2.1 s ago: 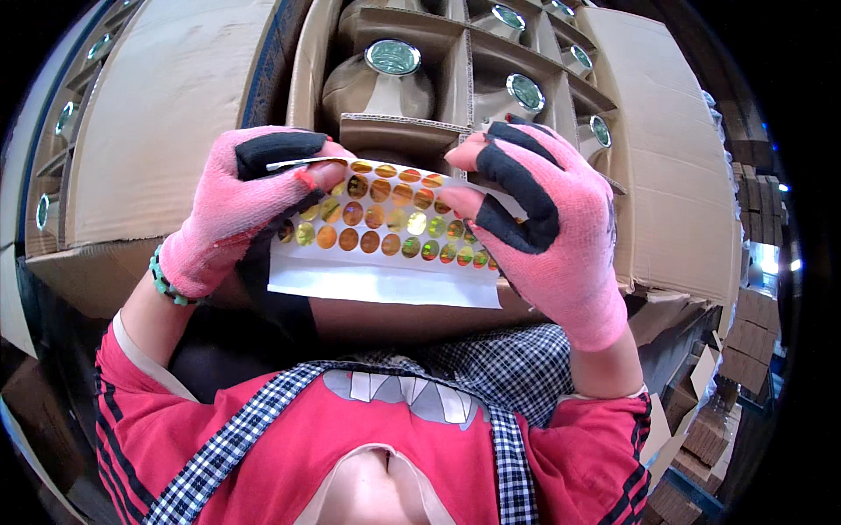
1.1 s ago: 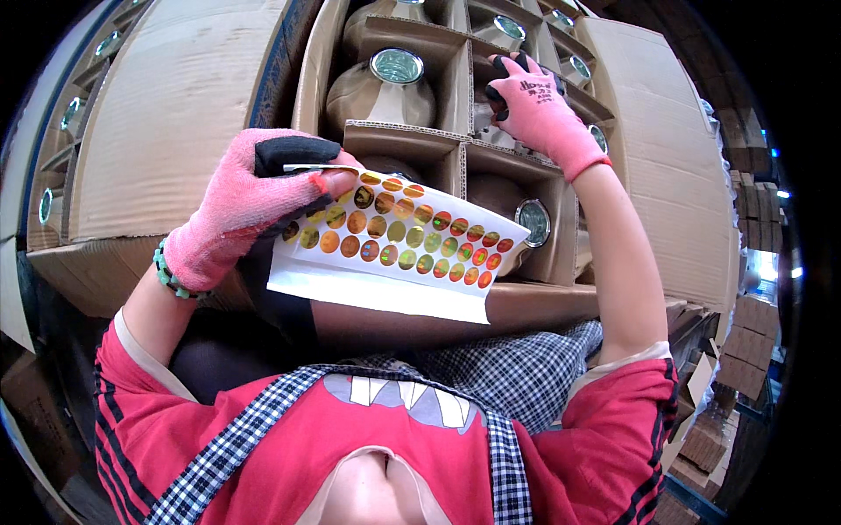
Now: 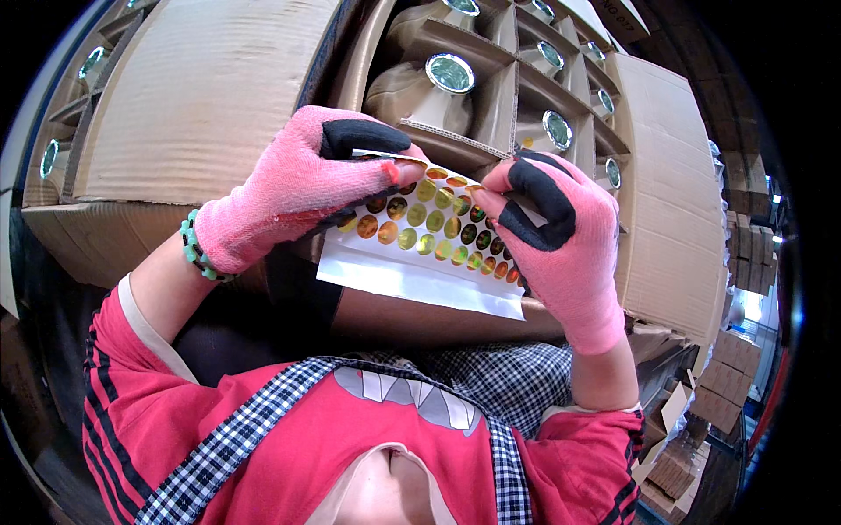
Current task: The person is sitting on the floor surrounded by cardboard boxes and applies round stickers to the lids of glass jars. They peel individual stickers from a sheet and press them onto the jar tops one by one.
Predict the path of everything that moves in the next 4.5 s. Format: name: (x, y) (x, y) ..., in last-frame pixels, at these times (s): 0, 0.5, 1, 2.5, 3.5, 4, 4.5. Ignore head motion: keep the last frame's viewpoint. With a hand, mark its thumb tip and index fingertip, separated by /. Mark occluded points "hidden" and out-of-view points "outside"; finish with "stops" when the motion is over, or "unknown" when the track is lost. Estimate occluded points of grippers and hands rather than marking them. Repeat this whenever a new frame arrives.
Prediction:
white sheet of gold stickers: (428, 236) (424, 271) (421, 279) (439, 224) (442, 211) (427, 213) (425, 215)
round gold sticker: (474, 189) (467, 108) (410, 99) stops
round gold sticker: (457, 181) hidden hidden (615, 92) hidden hidden hidden
round gold sticker: (438, 173) hidden hidden (423, 161) (425, 155) (424, 146) (437, 153)
left hand: (415, 177)/(418, 163) (417, 225)/(421, 212) (416, 229)/(423, 215) (381, 163)/(383, 148) (390, 151)/(391, 141) (405, 150)/(406, 143) (396, 154)/(402, 143)
right hand: (492, 202)/(501, 189) (480, 108)/(490, 98) (440, 70)/(437, 42) (613, 101)/(621, 98) (609, 68)/(611, 67) (460, 168)/(469, 147) (463, 168)/(469, 155)

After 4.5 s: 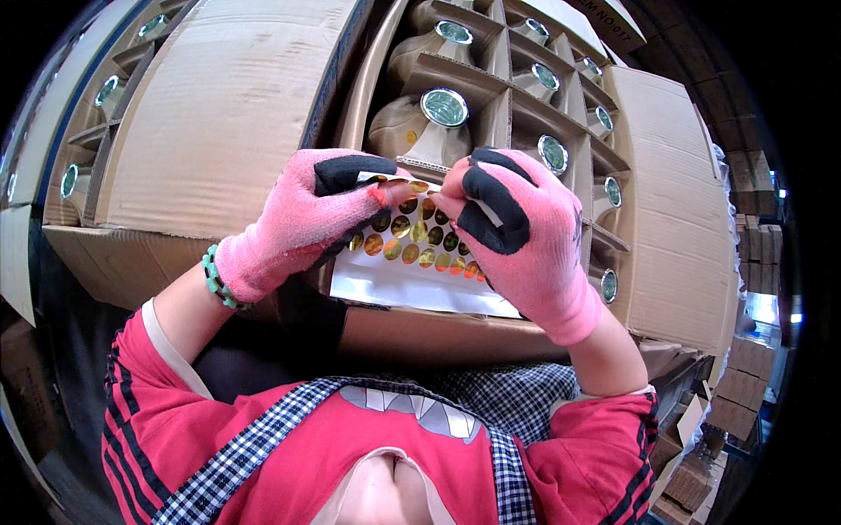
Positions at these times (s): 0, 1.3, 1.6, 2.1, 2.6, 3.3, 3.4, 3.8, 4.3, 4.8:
white sheet of gold stickers: (426, 249) (450, 240) (431, 233) (432, 227) (440, 224) (460, 243) (463, 242) (441, 218) (464, 264) (518, 259)
round gold sticker: hidden (423, 181) (421, 169) (418, 170) (416, 107) (414, 61) stops
round gold sticker: hidden hidden hidden hidden (405, 163) (427, 182) (428, 181) (453, 184) (486, 189) (523, 196)
left hand: (397, 194)/(404, 181) (410, 184)/(412, 182) (401, 177)/(412, 171) (395, 176)/(413, 167) (403, 174)/(413, 174) (425, 192)/(432, 190) (425, 190)/(431, 189) (403, 166)/(414, 158) (429, 207)/(431, 194) (507, 200)/(497, 197)
right hand: (460, 204)/(464, 192) (537, 53)/(539, 51) (441, 182)/(451, 164) (450, 178)/(453, 163) (474, 130)/(480, 107) (428, 21)/(434, 12) (433, 18)/(438, 8) (461, 167)/(473, 150) (487, 228)/(492, 186) (536, 230)/(557, 198)

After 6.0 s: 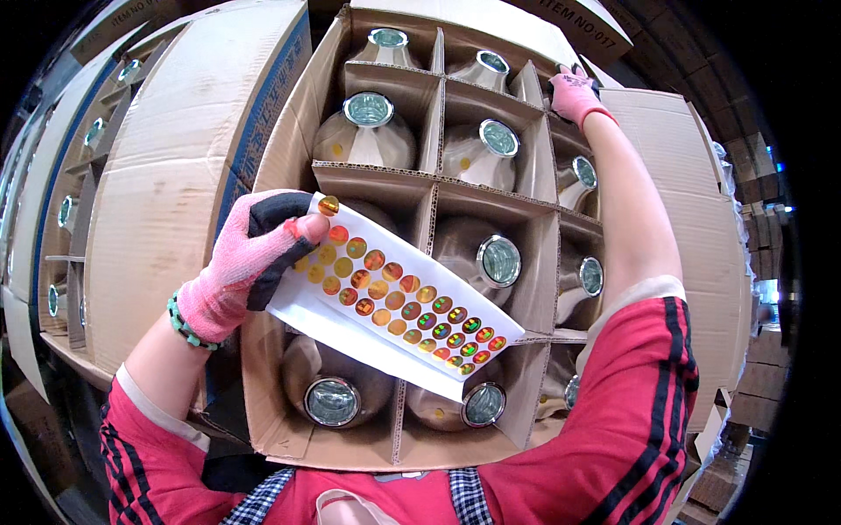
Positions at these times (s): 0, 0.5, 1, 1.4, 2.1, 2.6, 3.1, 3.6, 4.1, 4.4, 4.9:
white sheet of gold stickers: (392, 299) (399, 264) (387, 263) (383, 261) (401, 248) (386, 248) (385, 195) (416, 239) (416, 272) (417, 257) (419, 246)
round gold sticker: (328, 206) (343, 179) (359, 173) (363, 174) (475, 35) hidden hidden hidden hidden hidden hidden
round gold sticker: hidden hidden hidden hidden hidden hidden hidden hidden (542, 264) (546, 235) (551, 195)
left hand: (322, 224)/(334, 223) (329, 202)/(341, 198) (341, 201)/(361, 182) (344, 201)/(355, 182) (341, 190)/(351, 177) (340, 194)/(351, 175) (303, 161)/(320, 150) (339, 198)/(347, 177) (351, 228)/(370, 203) (348, 212)/(369, 187) (329, 205)/(354, 185)
right hand: (562, 98)/(556, 84) (534, 79)/(525, 80) (358, 193)/(369, 173) (368, 187)/(386, 172) (471, 45)/(480, 36) (477, 69)/(478, 50) (488, 205)/(498, 179) (526, 229)/(530, 186) (506, 261)/(510, 232) (525, 238)/(526, 209) (542, 228)/(545, 186)

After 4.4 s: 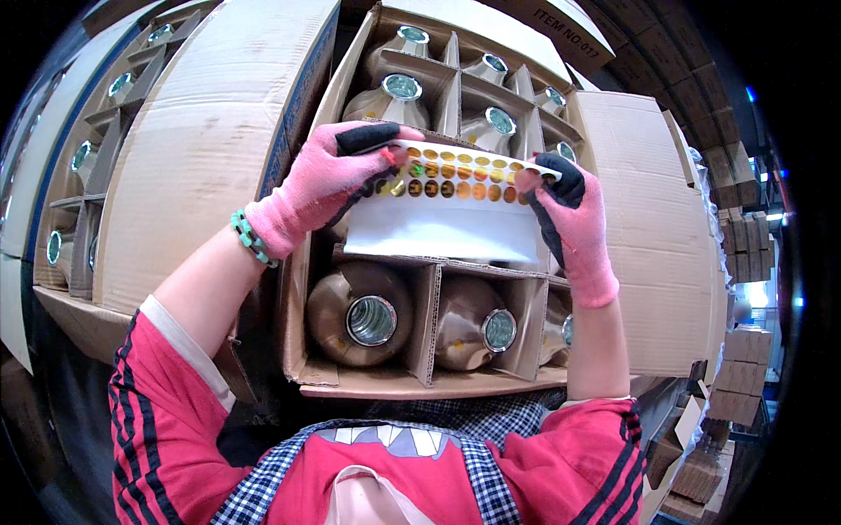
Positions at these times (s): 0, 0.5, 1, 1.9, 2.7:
white sheet of gold stickers: (449, 197) (452, 187) (455, 176) (450, 159) (450, 206)
round gold sticker: (549, 177) (548, 156) (539, 137) (528, 119) hidden
left hand: (403, 153)/(415, 139) (389, 146)/(402, 137) (385, 139)/(397, 131) (381, 132)/(391, 127) (417, 170)/(420, 171)
right hand: (530, 187)/(530, 166) (542, 180)/(544, 150) (545, 144)/(545, 131) (536, 125)/(536, 117) (403, 47)/(410, 41)

